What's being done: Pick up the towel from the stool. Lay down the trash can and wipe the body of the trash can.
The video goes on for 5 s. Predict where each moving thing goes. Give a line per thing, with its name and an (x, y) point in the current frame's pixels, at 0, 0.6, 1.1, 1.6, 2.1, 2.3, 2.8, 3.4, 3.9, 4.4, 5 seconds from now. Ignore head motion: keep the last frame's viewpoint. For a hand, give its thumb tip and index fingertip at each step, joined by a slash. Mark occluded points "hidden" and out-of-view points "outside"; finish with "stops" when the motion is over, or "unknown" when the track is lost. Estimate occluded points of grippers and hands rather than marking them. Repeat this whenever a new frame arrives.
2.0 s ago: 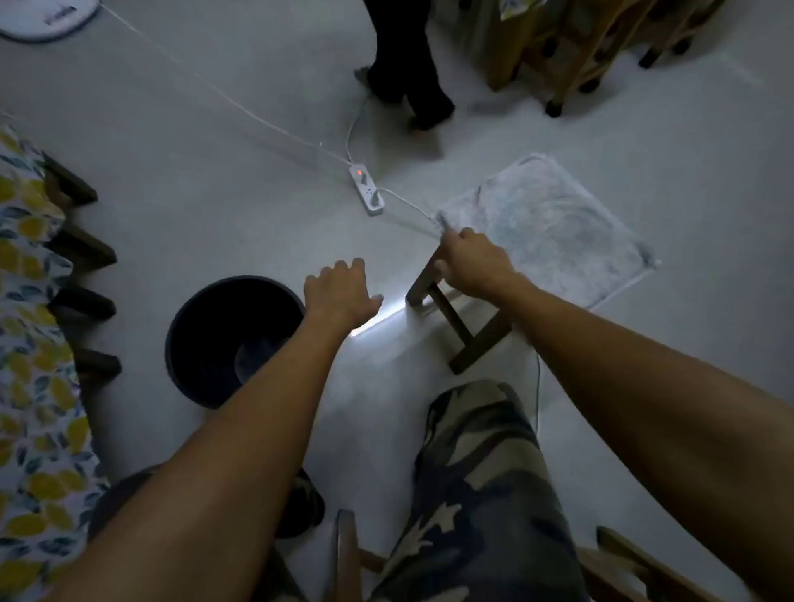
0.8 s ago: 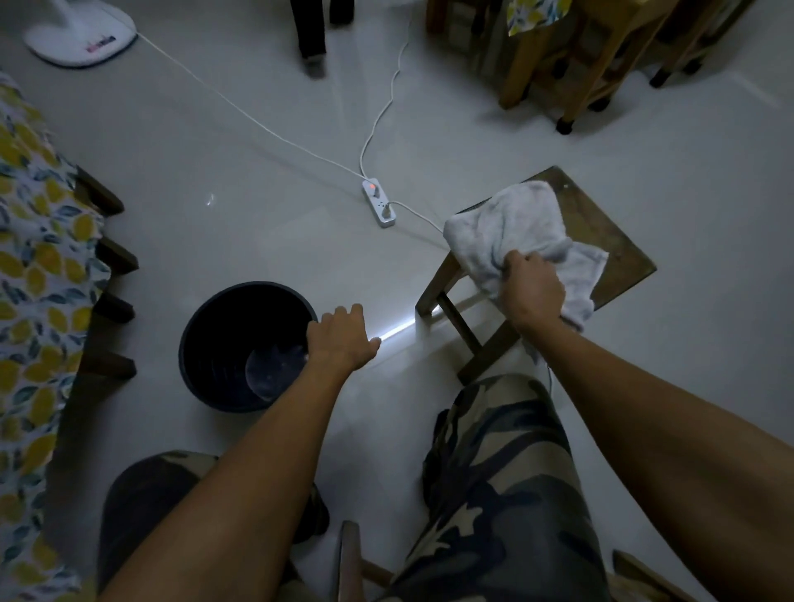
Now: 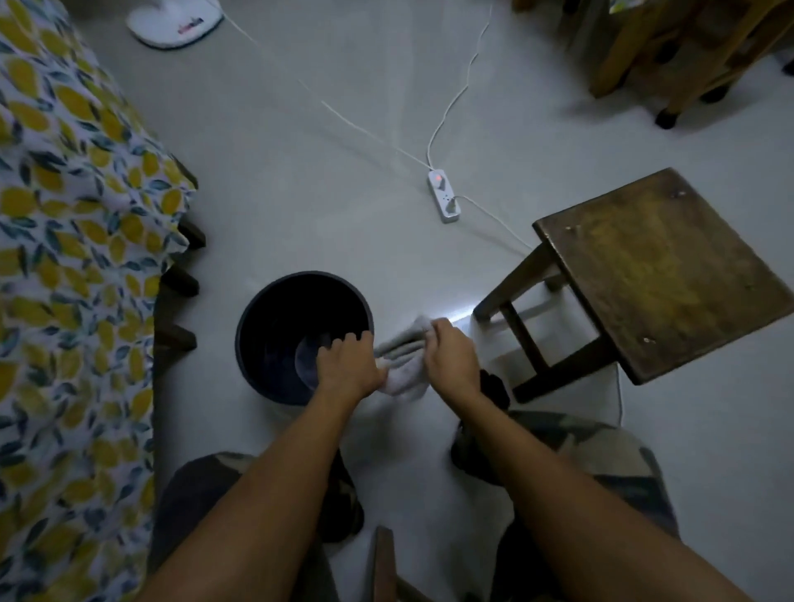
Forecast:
light grey towel: (404, 357) (424, 333) (420, 309) (410, 321) (389, 316) (388, 317) (401, 318) (404, 315) (395, 311) (418, 325) (414, 317)
black plastic trash can: (304, 338) (299, 326) (372, 335) (374, 337) (375, 333) (374, 335) (370, 336) (370, 341) (371, 335) (372, 327) (369, 333)
left hand: (387, 364)/(367, 345) (358, 334)/(351, 327) (343, 327)/(348, 316) (359, 332)/(324, 296) (374, 355)/(343, 304) (374, 354)/(344, 301) (375, 356)/(342, 294) (378, 365)/(343, 299) (376, 356)/(344, 292) (372, 355)/(349, 286) (364, 355)/(349, 307)
right hand: (429, 326)/(426, 330) (439, 316)/(435, 323) (437, 300)/(432, 303) (420, 319)/(416, 317) (365, 339)/(365, 328) (357, 345)/(359, 322) (394, 300)/(403, 284) (393, 284)/(393, 284) (374, 293)/(372, 284) (430, 286)/(430, 293) (420, 303)/(425, 289)

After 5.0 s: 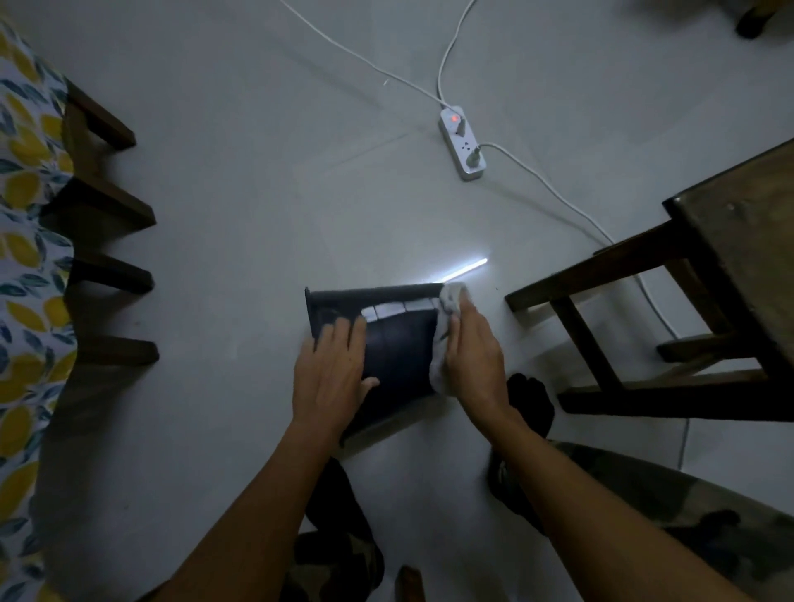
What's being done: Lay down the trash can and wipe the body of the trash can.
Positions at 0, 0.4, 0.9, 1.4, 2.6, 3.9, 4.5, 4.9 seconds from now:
light grey towel: (447, 335) (408, 352) (432, 337) (408, 336) (437, 332) (433, 348) (432, 335) (431, 322)
black plastic trash can: (382, 353) (383, 363) (377, 362) (379, 371) (375, 333) (389, 378) (376, 327) (375, 326)
left hand: (378, 390)/(353, 323) (386, 395)/(343, 316) (385, 402)/(338, 304) (393, 423)/(339, 325) (376, 386)/(340, 303) (402, 403)/(341, 320) (378, 365)/(340, 296) (367, 361)/(330, 272)
right hand: (456, 317)/(459, 292) (363, 376)/(367, 339) (425, 299)/(426, 286) (369, 310)/(371, 310) (460, 272)/(461, 285) (406, 335)/(409, 314) (453, 283)/(457, 286) (425, 324)/(431, 291)

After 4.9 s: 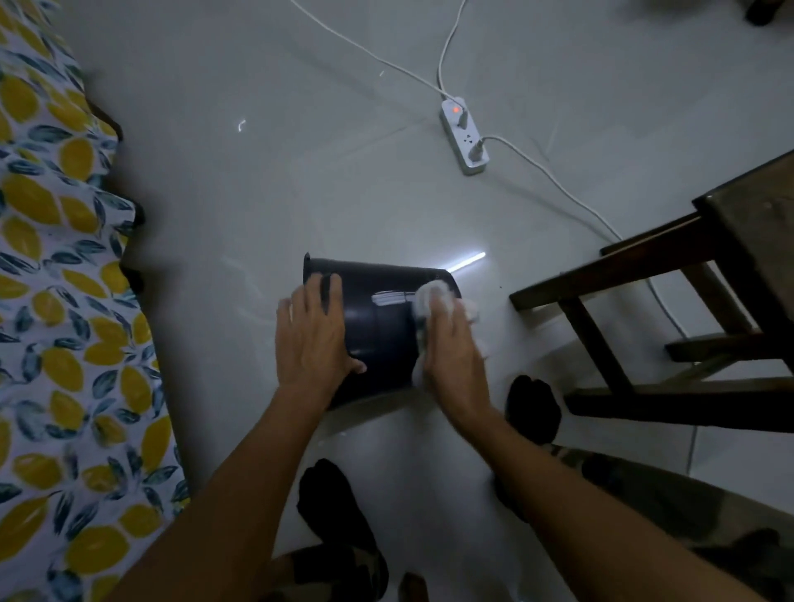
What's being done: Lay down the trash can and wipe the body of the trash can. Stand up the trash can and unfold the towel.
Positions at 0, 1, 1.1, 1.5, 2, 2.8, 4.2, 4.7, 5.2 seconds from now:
light grey towel: (437, 325) (409, 293) (420, 287) (407, 305) (434, 416) (467, 395) (465, 401) (569, 486) hidden
black plastic trash can: (377, 330) (367, 327) (371, 327) (370, 334) (383, 334) (378, 366) (358, 372) stops
left hand: (369, 368)/(329, 274) (379, 371)/(329, 277) (381, 372)/(329, 278) (380, 380)/(331, 286) (391, 391)/(343, 297) (370, 348)/(335, 334) (458, 446)/(444, 382) (626, 499)/(596, 356) unknown
right hand: (430, 328)/(436, 292) (394, 231)/(395, 233) (408, 225)/(412, 225) (369, 304)/(368, 278) (433, 387)/(434, 390) (503, 349)/(484, 361) (486, 363)/(462, 369) (678, 459)/(687, 358) unknown

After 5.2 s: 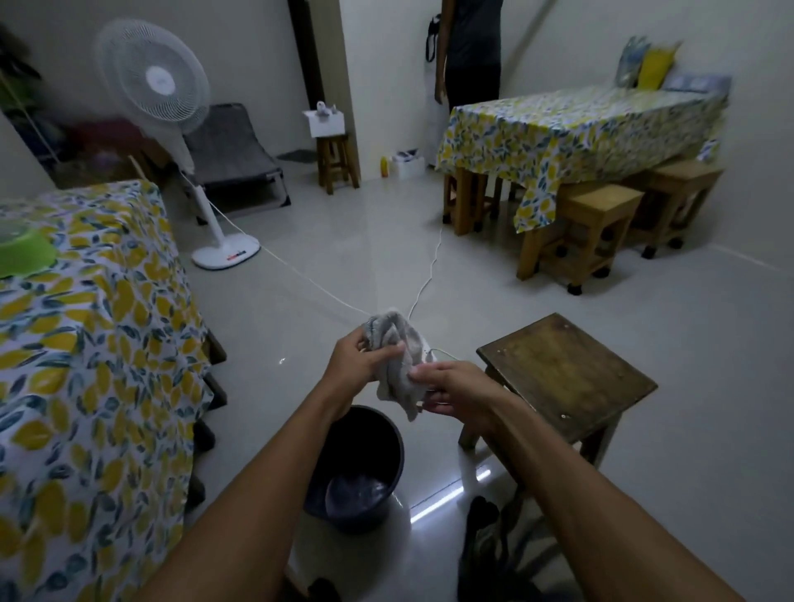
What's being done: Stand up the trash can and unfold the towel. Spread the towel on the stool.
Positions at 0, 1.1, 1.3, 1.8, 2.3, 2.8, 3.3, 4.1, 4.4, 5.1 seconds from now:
light grey towel: (397, 360) (448, 364) (444, 380) (482, 378) (531, 393) (539, 388) (540, 375) (555, 385) stops
left hand: (401, 352)/(396, 335) (446, 288)/(454, 298) (463, 281)/(468, 295) (447, 302)/(445, 308) (476, 314)/(465, 319) (477, 314)/(483, 325) (505, 290)/(503, 298) (560, 309)/(557, 314) (566, 308)/(563, 311) (560, 320)/(559, 307)
right hand: (408, 377)/(409, 380) (472, 312)/(476, 301) (485, 326)/(491, 319) (552, 337)/(555, 352) (604, 359)/(604, 360) (595, 358)/(593, 368) (608, 346)/(602, 367) (639, 360)/(643, 382) (647, 357)/(653, 377) (649, 371)/(656, 389)

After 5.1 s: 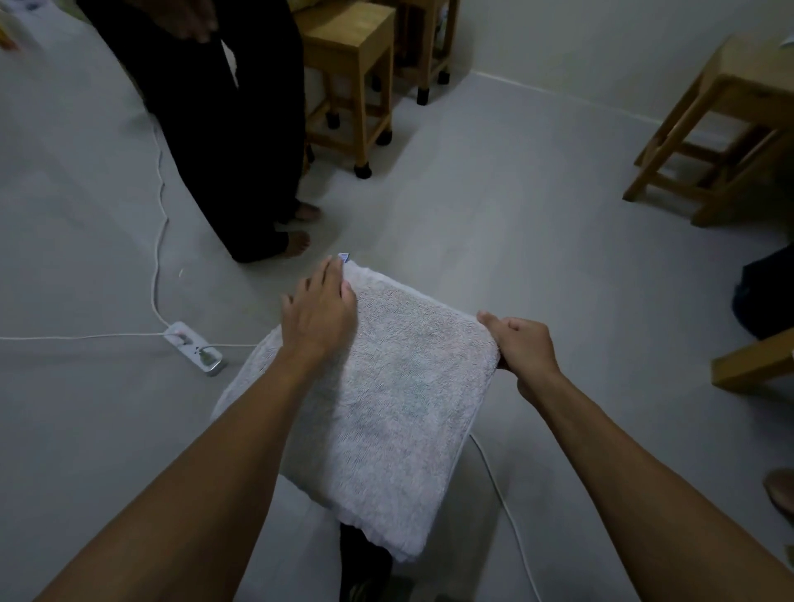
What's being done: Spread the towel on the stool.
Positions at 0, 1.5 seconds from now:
left hand: (343, 281)/(335, 253) (363, 285)/(338, 261)

